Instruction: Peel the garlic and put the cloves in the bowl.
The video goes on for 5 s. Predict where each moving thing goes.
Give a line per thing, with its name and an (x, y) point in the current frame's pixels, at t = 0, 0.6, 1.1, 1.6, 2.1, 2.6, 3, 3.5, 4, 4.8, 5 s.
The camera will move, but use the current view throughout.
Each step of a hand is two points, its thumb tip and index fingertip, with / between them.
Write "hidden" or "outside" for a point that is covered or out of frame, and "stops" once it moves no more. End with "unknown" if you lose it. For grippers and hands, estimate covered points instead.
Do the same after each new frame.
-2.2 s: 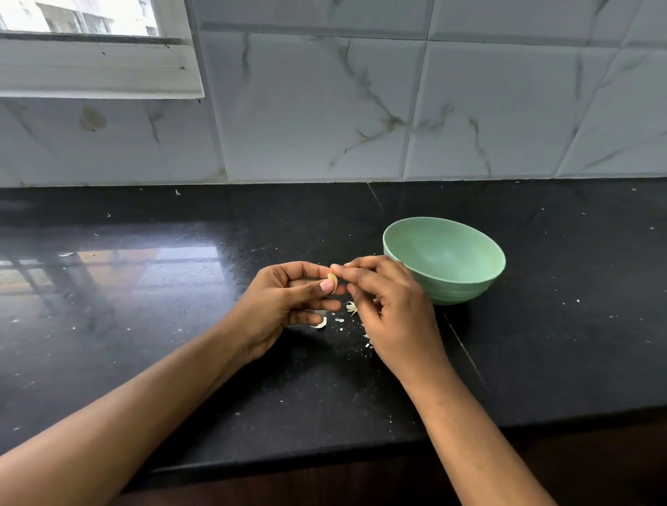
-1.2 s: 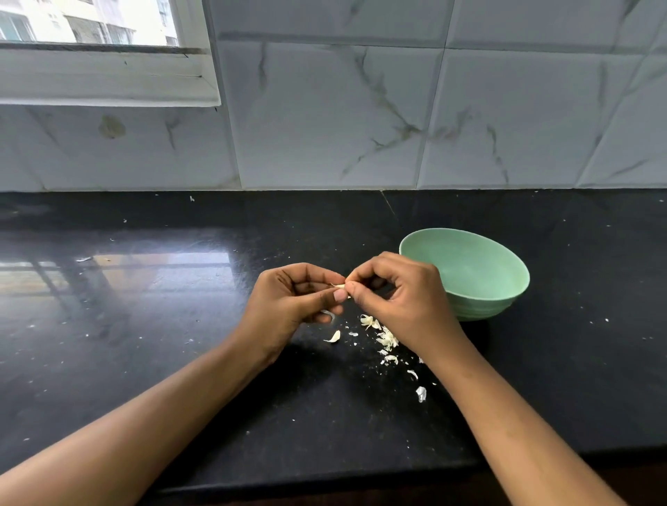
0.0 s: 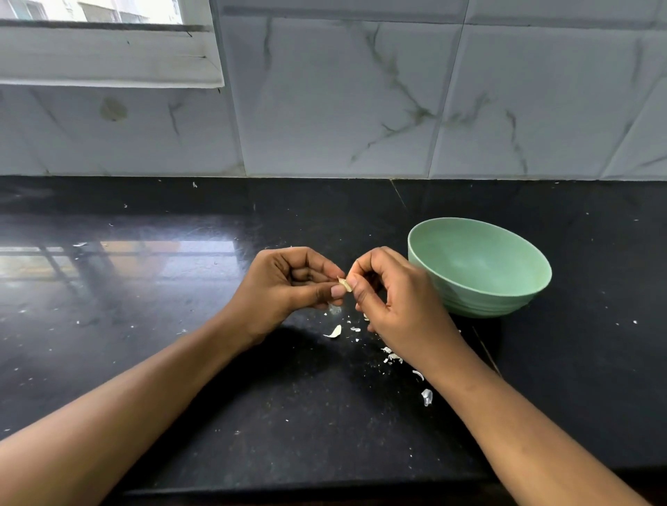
small garlic clove: (345, 285) (347, 289) (345, 287) (366, 257) (366, 266) (364, 264) (361, 263) (348, 247) (357, 263) (364, 274) (364, 274)
left hand: (343, 295)/(342, 281) (345, 295)/(344, 280) (345, 292)/(348, 280) (364, 254)/(364, 256) (363, 264)/(366, 267) (362, 271)/(367, 268) (363, 271)/(363, 268) (345, 256)/(351, 250) (357, 269)/(354, 261) (364, 281)/(359, 271) (363, 280)/(359, 271)
right hand: (350, 275)/(351, 280) (366, 279)/(372, 283) (368, 289)/(361, 288) (370, 258)/(369, 250) (368, 267)/(372, 265) (371, 267)/(376, 269) (364, 277)/(371, 277) (376, 287)/(381, 285) (380, 290)/(389, 287) (375, 277)/(384, 272) (378, 280)/(382, 268)

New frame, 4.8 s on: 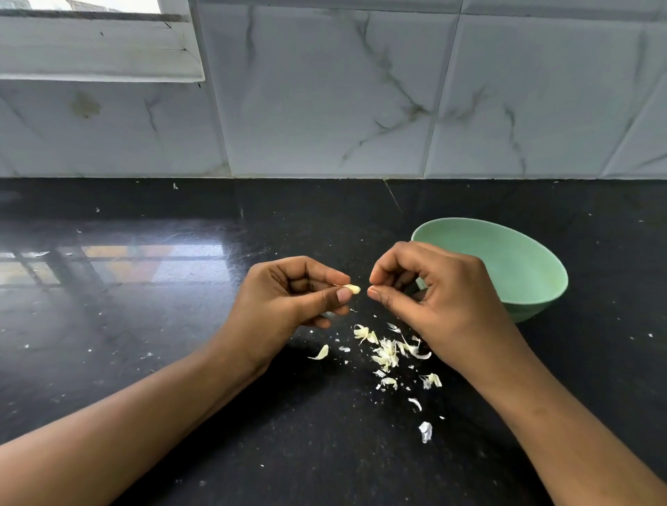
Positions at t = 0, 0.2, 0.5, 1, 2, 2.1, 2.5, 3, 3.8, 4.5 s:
left hand: (352, 297)/(347, 285) (351, 296)/(347, 285) (353, 297)/(351, 287) (354, 301)/(354, 290) (350, 292)/(352, 281) (347, 288)/(348, 277) (342, 283)/(341, 274) (343, 282)/(346, 280) (355, 297)/(360, 292) (351, 289)/(354, 285)
right hand: (366, 292)/(375, 287) (369, 295)/(372, 282) (357, 288)/(356, 281) (362, 283)/(363, 291) (366, 263)/(370, 270) (365, 267)/(371, 272) (380, 270)/(364, 270) (356, 287)/(351, 273) (355, 285)/(360, 281) (349, 292)/(361, 291)

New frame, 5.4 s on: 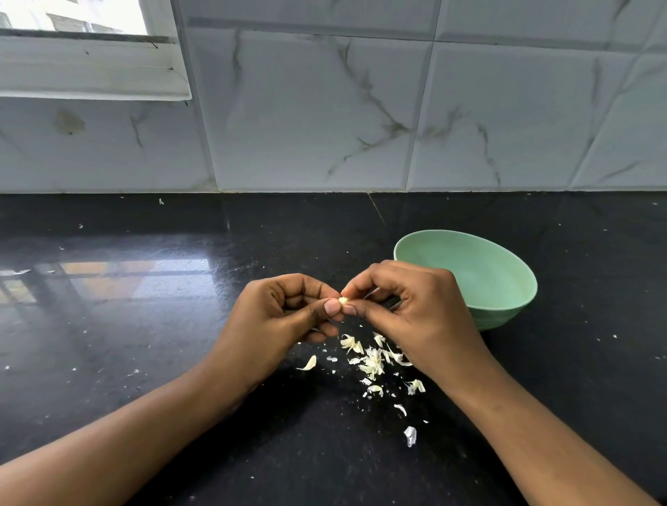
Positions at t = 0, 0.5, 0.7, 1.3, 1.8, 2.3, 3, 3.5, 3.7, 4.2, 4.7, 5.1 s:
small garlic clove: (343, 300) (341, 296) (341, 296) (339, 299) (343, 297) (338, 286) (337, 289) (340, 291) (341, 292) (343, 301) (333, 286) (329, 283)
left hand: (340, 306)/(341, 307) (337, 305)/(340, 304) (342, 309)/(338, 303) (342, 311)/(337, 305) (344, 309)/(339, 298) (342, 297)/(345, 296) (336, 298)/(345, 300) (339, 302)/(346, 303) (338, 300)/(345, 299) (343, 308)/(345, 306) (334, 293)/(340, 295) (327, 287)/(337, 294)
right hand: (340, 306)/(345, 298) (340, 301)/(348, 300) (346, 304)/(353, 303) (341, 297)/(339, 304) (345, 294)/(347, 305) (332, 296)/(331, 277) (332, 300)/(345, 292) (336, 299)/(356, 273) (335, 299)/(362, 271) (339, 309)/(353, 270) (335, 311)/(341, 286) (352, 302)/(351, 289)

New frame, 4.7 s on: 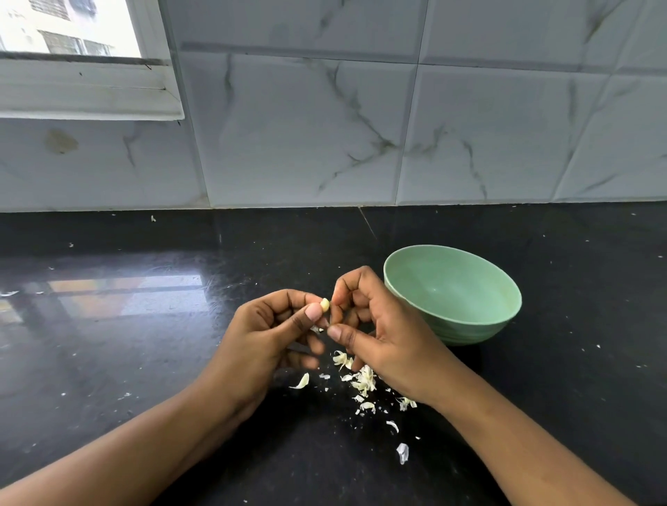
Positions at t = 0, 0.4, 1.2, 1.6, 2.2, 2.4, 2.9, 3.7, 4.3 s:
left hand: (325, 312)/(331, 313) (318, 305)/(328, 312) (318, 305)/(328, 318) (335, 322)/(334, 315) (335, 320)/(335, 331) (335, 317)/(329, 337) (334, 331)/(338, 325) (341, 325)/(331, 320) (327, 307)/(331, 329)
right hand: (326, 329)/(332, 304) (344, 319)/(342, 307) (335, 316)/(325, 303) (334, 309)/(334, 309) (333, 314)/(330, 313) (328, 322)/(327, 317) (335, 315)/(332, 309) (328, 320)/(327, 309) (325, 326)/(328, 312)

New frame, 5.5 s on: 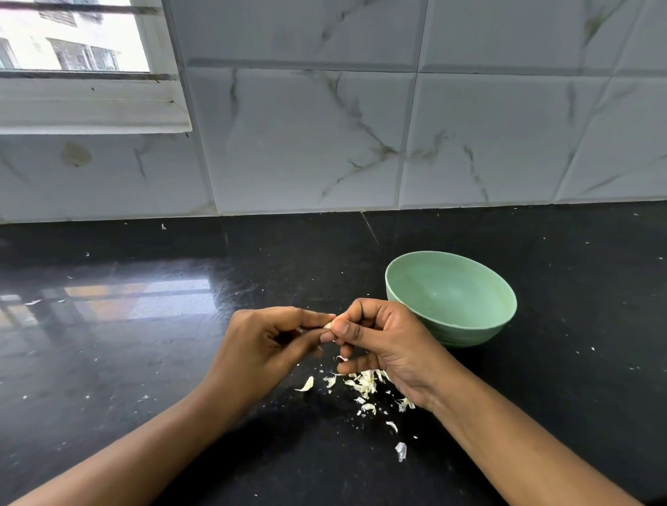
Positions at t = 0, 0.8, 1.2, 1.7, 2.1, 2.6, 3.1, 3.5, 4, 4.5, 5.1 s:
left hand: (340, 338)/(339, 306) (328, 340)/(318, 333) (333, 336)/(324, 327) (331, 339)/(329, 326) (327, 336)/(325, 320) (331, 343)/(335, 333) (334, 332)/(332, 330) (327, 344)/(334, 332) (328, 342)/(330, 322) (335, 332)/(330, 325) (323, 323)/(321, 304)
right hand: (331, 329)/(335, 335) (328, 326)/(316, 311) (324, 332)/(320, 317) (325, 327)/(335, 320) (326, 326)/(324, 306) (329, 337)/(335, 330) (329, 332)/(344, 322) (326, 332)/(334, 299) (339, 320)/(338, 302) (330, 330)/(332, 325) (326, 327)/(331, 324)

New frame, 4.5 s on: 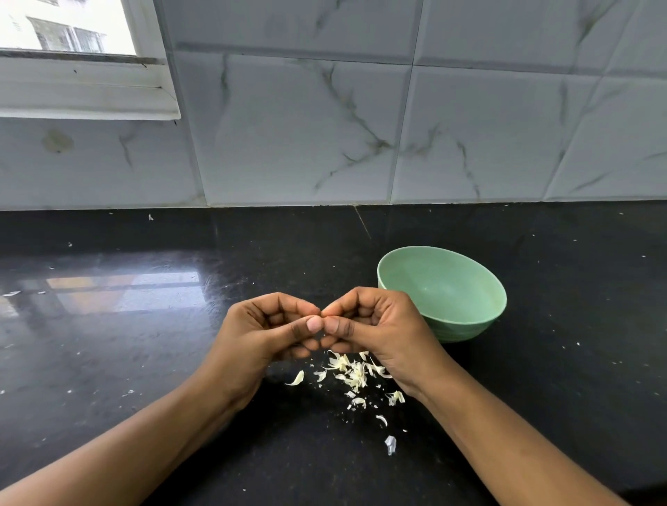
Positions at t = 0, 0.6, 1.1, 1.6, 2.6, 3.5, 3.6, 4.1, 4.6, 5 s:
small garlic clove: (322, 319) (319, 317) (319, 314) (388, 274) hidden hidden hidden hidden hidden hidden
mint green bowl: (443, 293) (443, 293) (443, 293) (443, 293) (449, 306) (435, 291) stops
thin curved garlic sliver: (297, 379) (297, 379) (297, 379) (297, 379) (297, 379) (297, 379) (295, 380) (311, 332) (312, 330) hidden
left hand: (326, 326)/(321, 320) (314, 317)/(312, 299) (316, 320)/(321, 331) (327, 298)/(335, 283) (371, 299)/(394, 263) (283, 378)/(291, 367) (276, 383)/(286, 371) (320, 349)/(317, 348) (316, 335)/(313, 342) (320, 374)/(316, 315)
right hand: (321, 324)/(324, 319) (317, 321)/(322, 319) (318, 320)/(317, 313) (384, 283)/(387, 269) (449, 288)/(438, 285) (293, 377)/(275, 365) (287, 380)/(278, 372) (307, 319)/(313, 322) (313, 329)/(309, 331) (339, 317)/(338, 319)

